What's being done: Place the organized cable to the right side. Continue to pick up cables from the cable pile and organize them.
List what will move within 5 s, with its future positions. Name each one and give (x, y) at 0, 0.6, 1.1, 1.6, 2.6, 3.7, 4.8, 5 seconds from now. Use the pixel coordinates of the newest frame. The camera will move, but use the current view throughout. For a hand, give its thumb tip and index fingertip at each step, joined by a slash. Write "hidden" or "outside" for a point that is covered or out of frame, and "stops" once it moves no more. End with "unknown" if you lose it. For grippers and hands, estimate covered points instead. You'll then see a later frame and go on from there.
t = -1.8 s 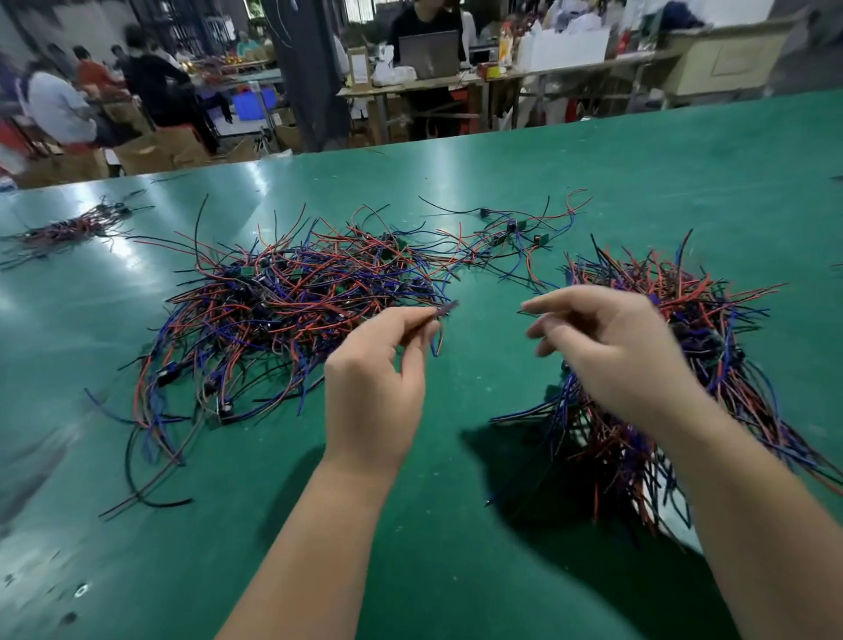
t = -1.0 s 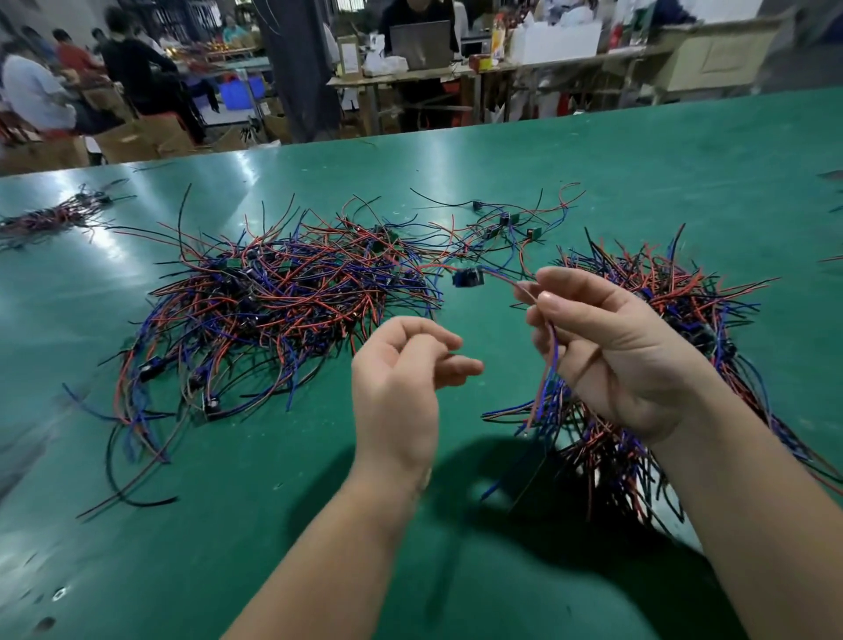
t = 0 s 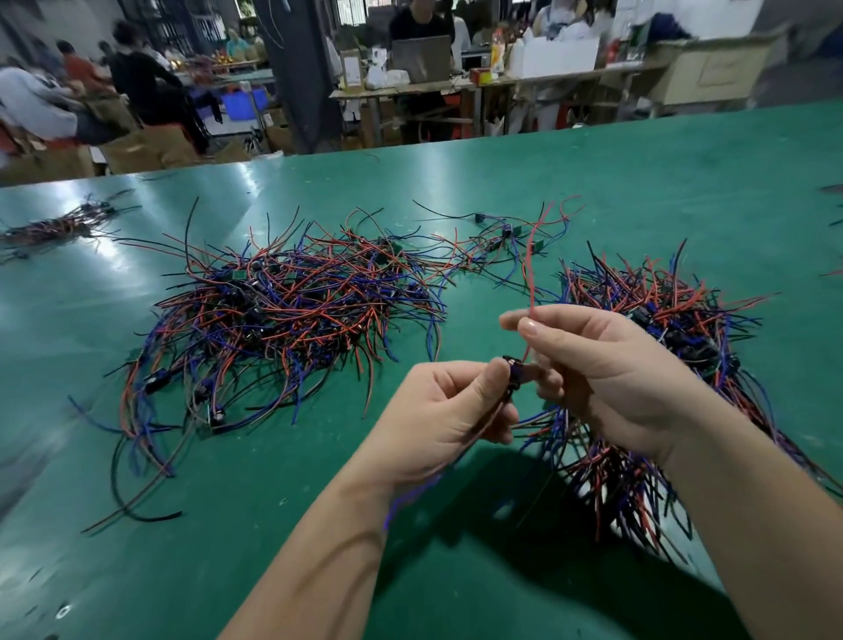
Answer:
four-wire cable with small black module: (512, 372) (515, 213) hidden hidden hidden hidden hidden hidden
four-wire cable with green circuit board: hidden hidden (409, 307) (393, 342) (447, 305) (530, 335) (537, 417) (543, 442)
left hand: (508, 369)/(534, 409) (421, 362)/(416, 339) (435, 378)/(434, 357) (457, 389)/(463, 371) (437, 318)/(440, 314) (515, 395)/(530, 384) (548, 431)/(559, 400) (542, 435)/(570, 429)
right hand: (521, 333)/(496, 330) (541, 198)/(527, 176) (409, 327)/(408, 292) (392, 344)/(383, 341) (479, 370)/(471, 369) (533, 312)/(528, 306) (596, 274)/(615, 273) (667, 233)/(667, 247)

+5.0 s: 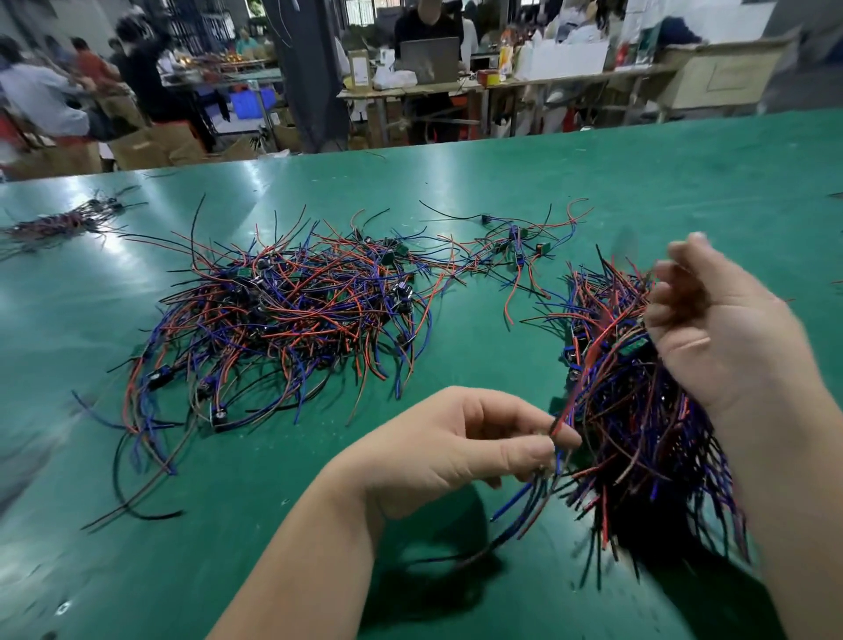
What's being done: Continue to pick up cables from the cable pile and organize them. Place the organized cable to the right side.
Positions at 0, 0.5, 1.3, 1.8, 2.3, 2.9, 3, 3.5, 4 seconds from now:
four-wire cable with green circuit board: (551, 449) (506, 355) (549, 454) (498, 386) (656, 320) hidden hidden hidden hidden
four-wire cable with small black module: hidden hidden hidden hidden hidden (403, 356) (407, 348) (454, 354) (421, 345)
left hand: (550, 442)/(579, 436) (532, 387)/(505, 351) (565, 444)/(569, 439) (501, 362)/(504, 376) (416, 373)/(409, 346) (396, 365)/(398, 353) (407, 357)/(406, 345) (515, 467)/(534, 435) (491, 374)/(480, 343)
right hand: (680, 237)/(680, 252) (525, 350)/(497, 346) (622, 283)/(618, 283) (473, 414)/(469, 364) (608, 308)/(628, 253) (541, 334)/(528, 318) (525, 344)/(509, 332) (496, 355)/(465, 347) (521, 352)/(515, 338)

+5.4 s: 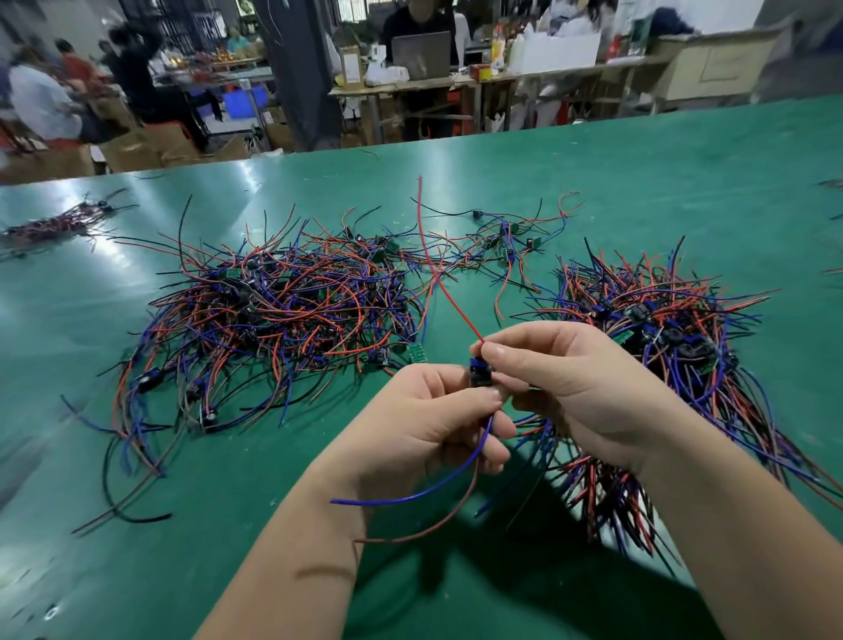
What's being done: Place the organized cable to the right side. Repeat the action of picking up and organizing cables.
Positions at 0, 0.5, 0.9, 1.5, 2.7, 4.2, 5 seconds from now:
four-wire cable with small black module: (481, 372) (516, 144) hidden hidden hidden hidden hidden
four-wire cable with small black module: hidden hidden hidden (488, 277) (526, 268) (526, 268) hidden
left hand: (504, 394)/(532, 399) (424, 358)/(433, 360) (427, 370)/(439, 368) (450, 390)/(460, 387) (445, 389)/(455, 383) (450, 389)/(447, 398) (452, 389)/(465, 388)
right hand: (483, 358)/(470, 363) (509, 133)/(508, 128) (413, 312)/(433, 316) (487, 263)/(466, 250) (389, 308)/(398, 310) (408, 325)/(435, 317) (465, 244)/(475, 262)

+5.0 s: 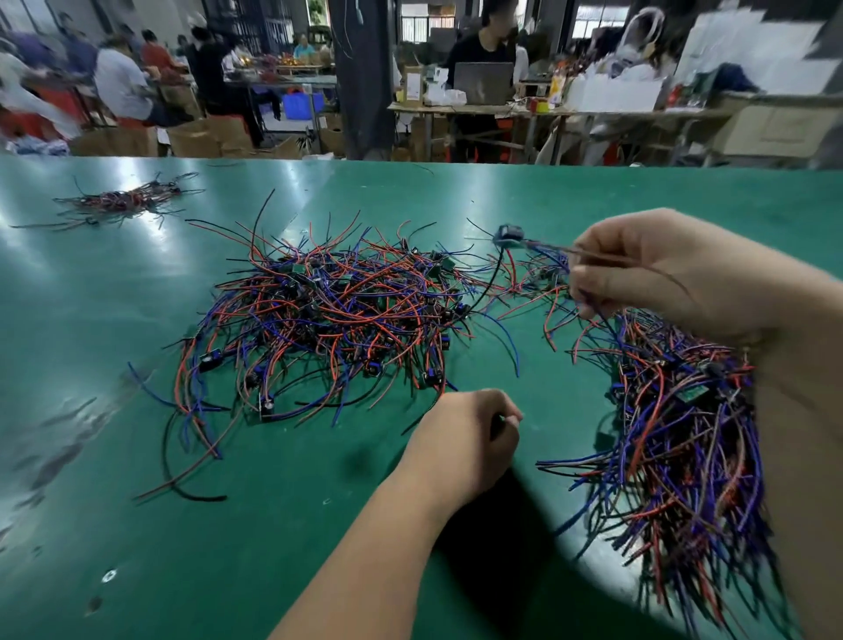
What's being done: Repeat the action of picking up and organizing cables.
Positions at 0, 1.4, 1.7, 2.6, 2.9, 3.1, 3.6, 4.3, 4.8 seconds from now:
four-wire cable with green circuit board: (508, 238) (550, 388) (561, 398) (570, 381) (559, 365) (588, 360) (600, 432) (569, 383) (699, 346)
left hand: (510, 417)/(521, 418) (528, 368)/(585, 381) (555, 381)/(578, 413) (568, 398)/(555, 364) (541, 367)/(535, 359) (582, 411)/(569, 362) (609, 454)/(606, 458) (550, 383)/(571, 402) (404, 333)/(399, 340)
right hand: (559, 278)/(567, 297) (556, 367)/(523, 393) (549, 385)/(533, 393) (661, 313)/(642, 308) (562, 381)/(540, 346) (589, 348)/(569, 345) (588, 404)/(579, 401) (548, 393)/(531, 366) (685, 343)/(677, 331)

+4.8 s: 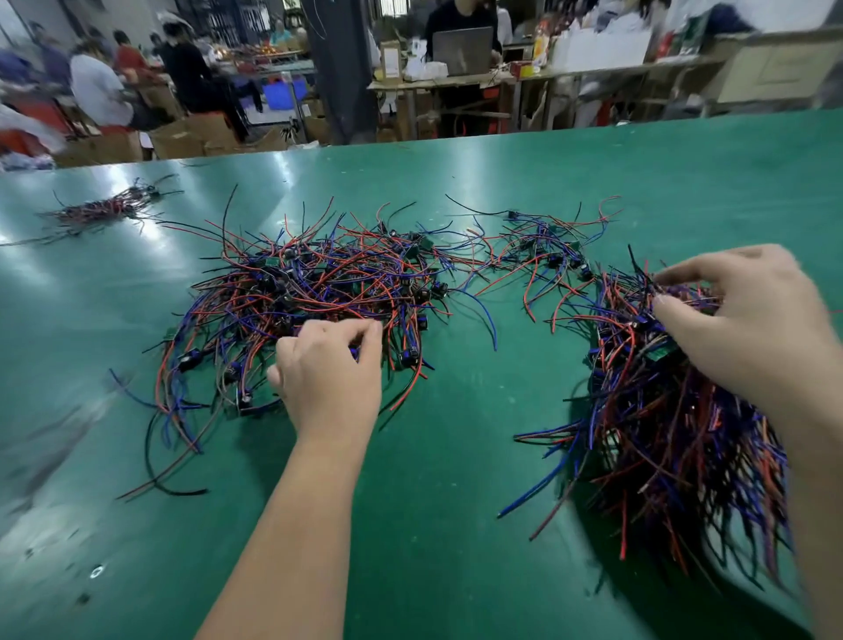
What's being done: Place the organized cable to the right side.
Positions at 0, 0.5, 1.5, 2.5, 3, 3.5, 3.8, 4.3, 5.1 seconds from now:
four-wire cable with green circuit board: (663, 303) (710, 334) stops
four-wire cable with green circuit board: (358, 346) (415, 286) (466, 326) (547, 459) (498, 346) (545, 363) (550, 425) (484, 349) (676, 335)
left hand: (371, 317)/(369, 324) (458, 317)/(461, 340) (458, 316)/(483, 310) (559, 488)/(555, 444) (549, 377)/(484, 344) (534, 350)/(530, 347) (563, 417)/(560, 413) (490, 333)/(491, 342) (407, 373)/(377, 356)
right hand: (653, 302)/(645, 290) (525, 313)/(507, 325) (508, 338)/(492, 373) (699, 233)/(696, 241) (510, 396)/(508, 346) (539, 336)/(539, 338) (584, 289)/(591, 308) (625, 251)/(645, 230) (676, 287)/(684, 251)

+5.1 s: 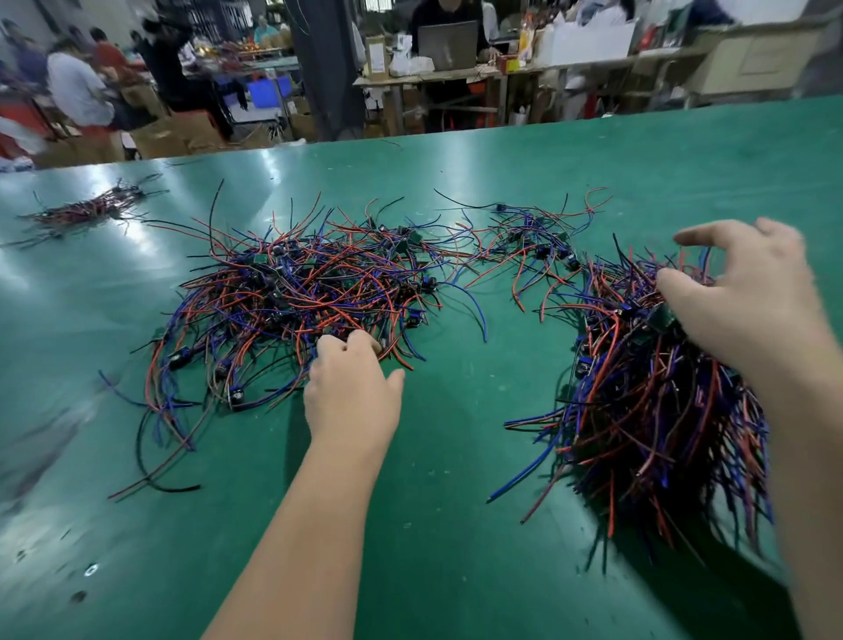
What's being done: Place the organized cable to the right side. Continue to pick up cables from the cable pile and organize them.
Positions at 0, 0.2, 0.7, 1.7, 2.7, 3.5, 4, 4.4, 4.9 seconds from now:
four-wire cable with small black module: hidden (377, 359) (490, 373) (569, 189) hidden hidden hidden hidden hidden
four-wire cable with small black module: (427, 285) (427, 285) (427, 285) (427, 285) (415, 320) (480, 374) (497, 365) (509, 413) (484, 317)
left hand: (399, 365)/(369, 348) (387, 363)/(376, 376) (485, 400)/(474, 420) (412, 322)/(437, 331) (410, 317)/(437, 328) (498, 382)/(485, 276) (515, 363)/(529, 363) (525, 401)/(525, 386) (504, 330)/(480, 326)
right hand: (660, 271)/(668, 236) (630, 270)/(621, 248) (520, 336)/(507, 341) (549, 156)/(554, 145) (459, 363)/(451, 345) (472, 361)/(476, 358) (517, 313)/(519, 341) (619, 232)/(575, 258) (516, 308)/(497, 295)

